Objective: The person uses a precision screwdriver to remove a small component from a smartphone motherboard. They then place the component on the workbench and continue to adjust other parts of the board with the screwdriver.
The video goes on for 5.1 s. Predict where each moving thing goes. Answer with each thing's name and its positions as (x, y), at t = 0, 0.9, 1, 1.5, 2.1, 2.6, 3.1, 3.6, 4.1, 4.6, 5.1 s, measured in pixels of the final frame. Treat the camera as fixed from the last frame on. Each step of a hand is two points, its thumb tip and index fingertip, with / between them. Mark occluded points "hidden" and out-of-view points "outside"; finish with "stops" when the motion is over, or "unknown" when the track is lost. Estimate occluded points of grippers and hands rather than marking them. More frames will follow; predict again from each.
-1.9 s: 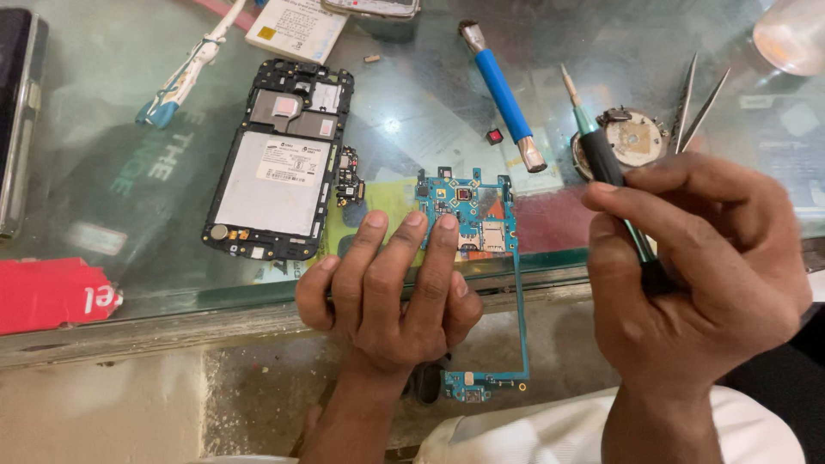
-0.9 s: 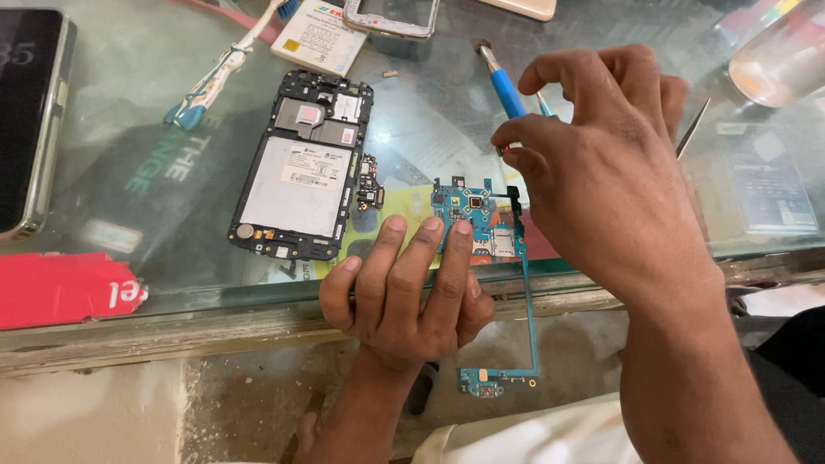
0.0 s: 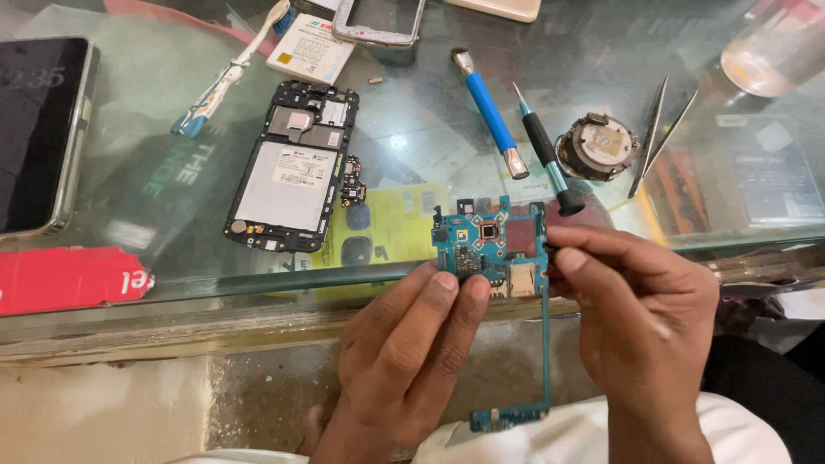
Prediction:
blue smartphone motherboard: (496, 254) (506, 282) (506, 281) (513, 286) (464, 251) (461, 250) (464, 253) (468, 249) (471, 253) (501, 277) (515, 289)
small camera module with red lens film: hidden hidden hidden hidden (580, 249) (566, 262) (573, 271) (584, 262) (548, 278) (521, 290) (531, 300)
left hand: (465, 297)/(478, 279) (475, 322)/(477, 233) (475, 321)/(479, 235) (477, 326)/(481, 257) (440, 283)/(427, 248) (439, 277)/(424, 240) (439, 277)/(424, 242) (445, 275)/(429, 245) (448, 276)/(429, 250) (483, 303)/(477, 244) (496, 312)/(494, 253)
right hand: (577, 260)/(565, 235) (560, 291)/(577, 254) (562, 292)/(580, 254) (573, 291)/(593, 260) (583, 256)/(594, 235) (566, 276)/(576, 251) (571, 291)/(584, 261) (589, 280)/(588, 251) (551, 285)/(566, 270) (522, 293)/(546, 271) (513, 306)/(547, 285)

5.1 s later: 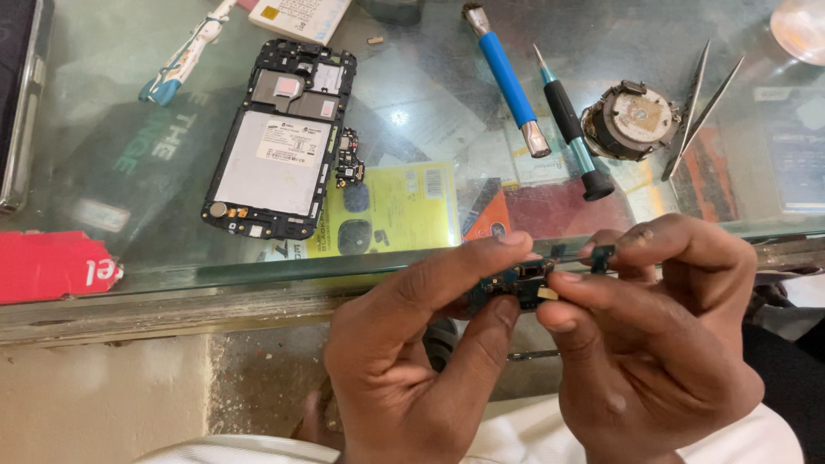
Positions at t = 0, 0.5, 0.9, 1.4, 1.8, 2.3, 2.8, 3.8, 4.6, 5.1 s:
blue smartphone motherboard: (528, 280) (515, 277) (517, 280) (514, 279) (528, 293) (527, 292) (529, 290) (523, 286) (511, 282) (494, 293)
small camera module with red lens film: (545, 291) (528, 277) (525, 283) (518, 282) (523, 294) (528, 292) (530, 289) (524, 287) (509, 282) (478, 282)
left hand: (507, 305)/(507, 241) (517, 294)/(497, 241) (511, 296)/(501, 252) (510, 300)/(498, 258) (513, 313)/(502, 267) (515, 309)/(504, 265) (519, 305)/(508, 258) (520, 305)/(510, 254) (496, 300)/(483, 254) (474, 296)/(452, 243)
right hand: (525, 296)/(563, 275) (521, 302)/(558, 271) (517, 285)/(554, 271) (516, 294)/(547, 273) (543, 304)/(599, 253) (555, 299)/(620, 239) (559, 289)/(605, 245) (546, 291)/(589, 244) (533, 291)/(580, 242) (513, 316)/(555, 240)

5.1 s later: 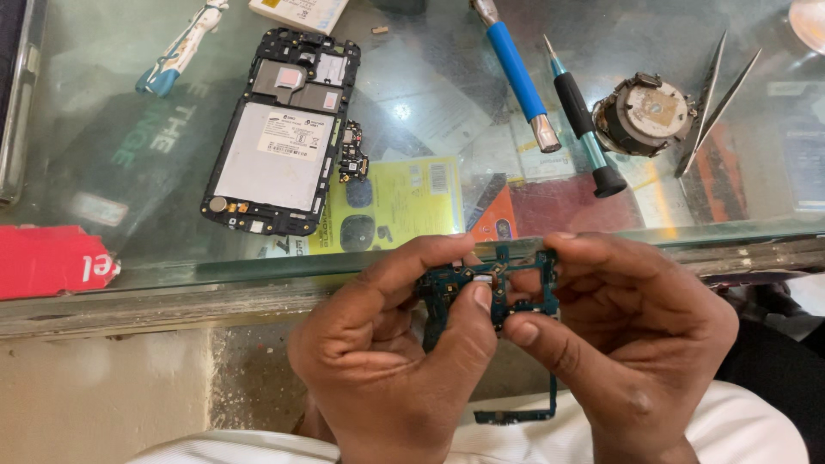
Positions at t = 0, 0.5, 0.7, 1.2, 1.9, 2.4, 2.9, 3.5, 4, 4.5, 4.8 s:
blue smartphone motherboard: (499, 291) (507, 300) (505, 305) (513, 318) (489, 331) (492, 331) (482, 339) (480, 339) (464, 325) (454, 264) (456, 258)
left hand: (479, 294)/(457, 240) (482, 292)/(465, 237) (484, 296)/(467, 247) (484, 294)/(476, 210) (463, 298)/(490, 233) (465, 309)/(487, 242) (462, 308)/(465, 250) (455, 303)/(467, 246) (432, 304)/(420, 238) (426, 260)/(398, 210) (432, 256)/(405, 206)
right hand: (518, 315)/(562, 237) (529, 321)/(577, 246) (527, 333)/(575, 259) (565, 399)/(594, 267) (563, 422)/(550, 377) (554, 443)/(530, 395) (508, 459)/(515, 380) (522, 433)/(508, 371) (572, 417)/(556, 317) (552, 306)/(572, 212) (500, 272)/(531, 214)

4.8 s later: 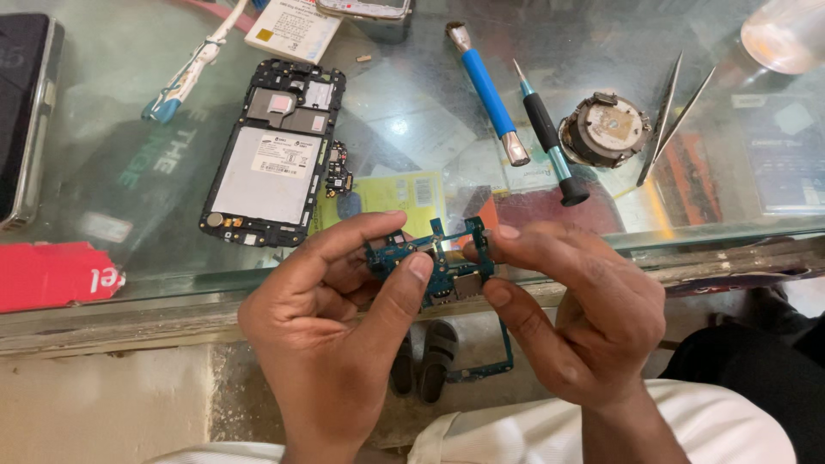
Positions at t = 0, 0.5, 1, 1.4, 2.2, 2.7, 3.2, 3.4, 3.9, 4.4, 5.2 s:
blue smartphone motherboard: (441, 267) (445, 265) (440, 265) (444, 171) (451, 158) (437, 153) stops
left hand: (418, 265)/(393, 219) (422, 262)/(395, 206) (415, 252)/(384, 202) (428, 138)/(417, 101) (431, 126)/(404, 113) (394, 147)/(409, 111) (410, 144)/(431, 121) (412, 143)/(431, 122) (416, 137)/(424, 126) (415, 135)/(418, 127) (412, 139)/(409, 136)
right hand: (484, 279)/(509, 224) (485, 279)/(504, 218) (486, 413)/(502, 246) (458, 343)/(473, 257) (470, 309)/(482, 263) (467, 316)/(489, 261) (467, 312)/(486, 266) (465, 308)/(483, 266) (464, 299)/(483, 262) stops

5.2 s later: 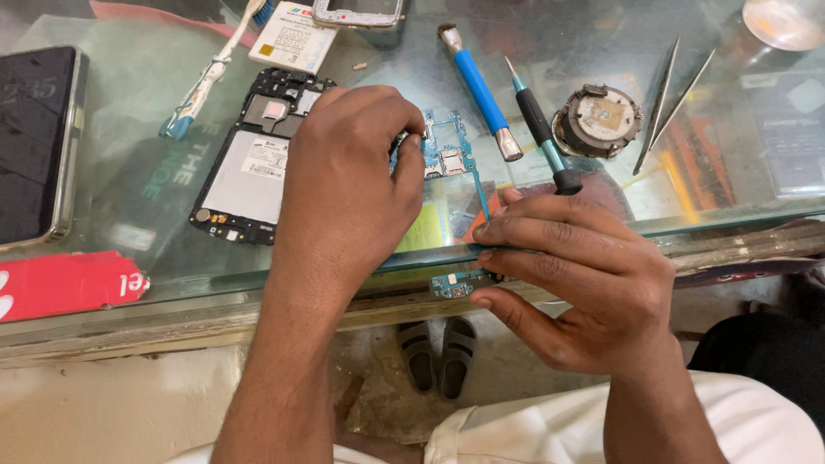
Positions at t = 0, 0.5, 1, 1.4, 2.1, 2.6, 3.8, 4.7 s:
blue smartphone motherboard: (438, 147) (437, 147) (437, 147) (437, 146) (438, 140) (438, 131) (463, 161) (457, 157)
left hand: (413, 140)/(410, 137) (409, 137)/(403, 144) (412, 135)/(402, 143) (413, 135)/(406, 139) (417, 126)/(413, 121) (419, 116)/(415, 112) (432, 139)/(427, 128) (431, 138)/(431, 125)
right hand: (467, 288)/(487, 254) (465, 287)/(484, 255) (466, 289)/(486, 254) (466, 287)/(486, 252) (465, 282)/(484, 250) (468, 270)/(485, 239) (488, 297)/(502, 250) (483, 296)/(492, 258)

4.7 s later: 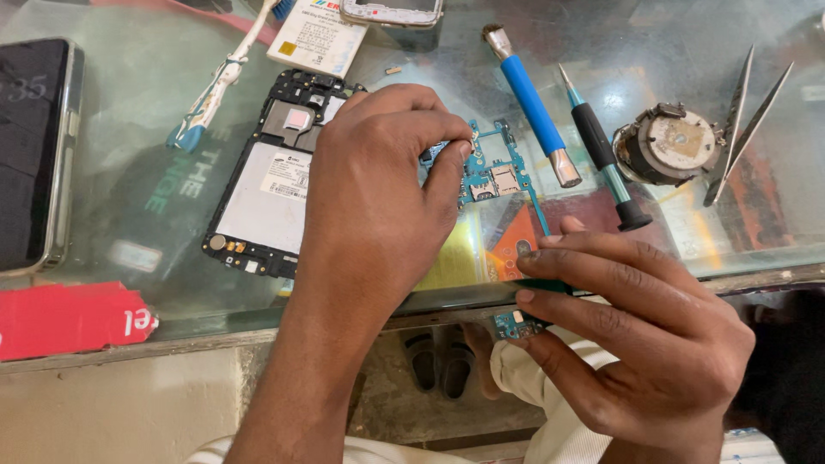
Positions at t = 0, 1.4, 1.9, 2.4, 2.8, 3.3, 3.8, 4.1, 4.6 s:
black and teal precision screwdriver: (597, 143) (597, 143) (597, 143) (597, 143) (597, 143) (598, 138) (666, 239) (735, 252) (730, 317)
left hand: (462, 147)/(463, 133) (422, 130)/(441, 101) (418, 123)/(435, 95) (450, 303)/(446, 254) (457, 307)/(430, 259) (458, 307)/(433, 261) (461, 311)/(436, 265) (461, 308)/(436, 262) (451, 302)/(424, 263)
right hand: (514, 321)/(528, 284) (535, 335)/(542, 286) (517, 330)/(540, 286) (547, 313)/(567, 270) (702, 265)/(709, 240) (617, 221)/(657, 182) (691, 290)/(710, 258) (750, 302)/(775, 270) (768, 333)/(791, 306)

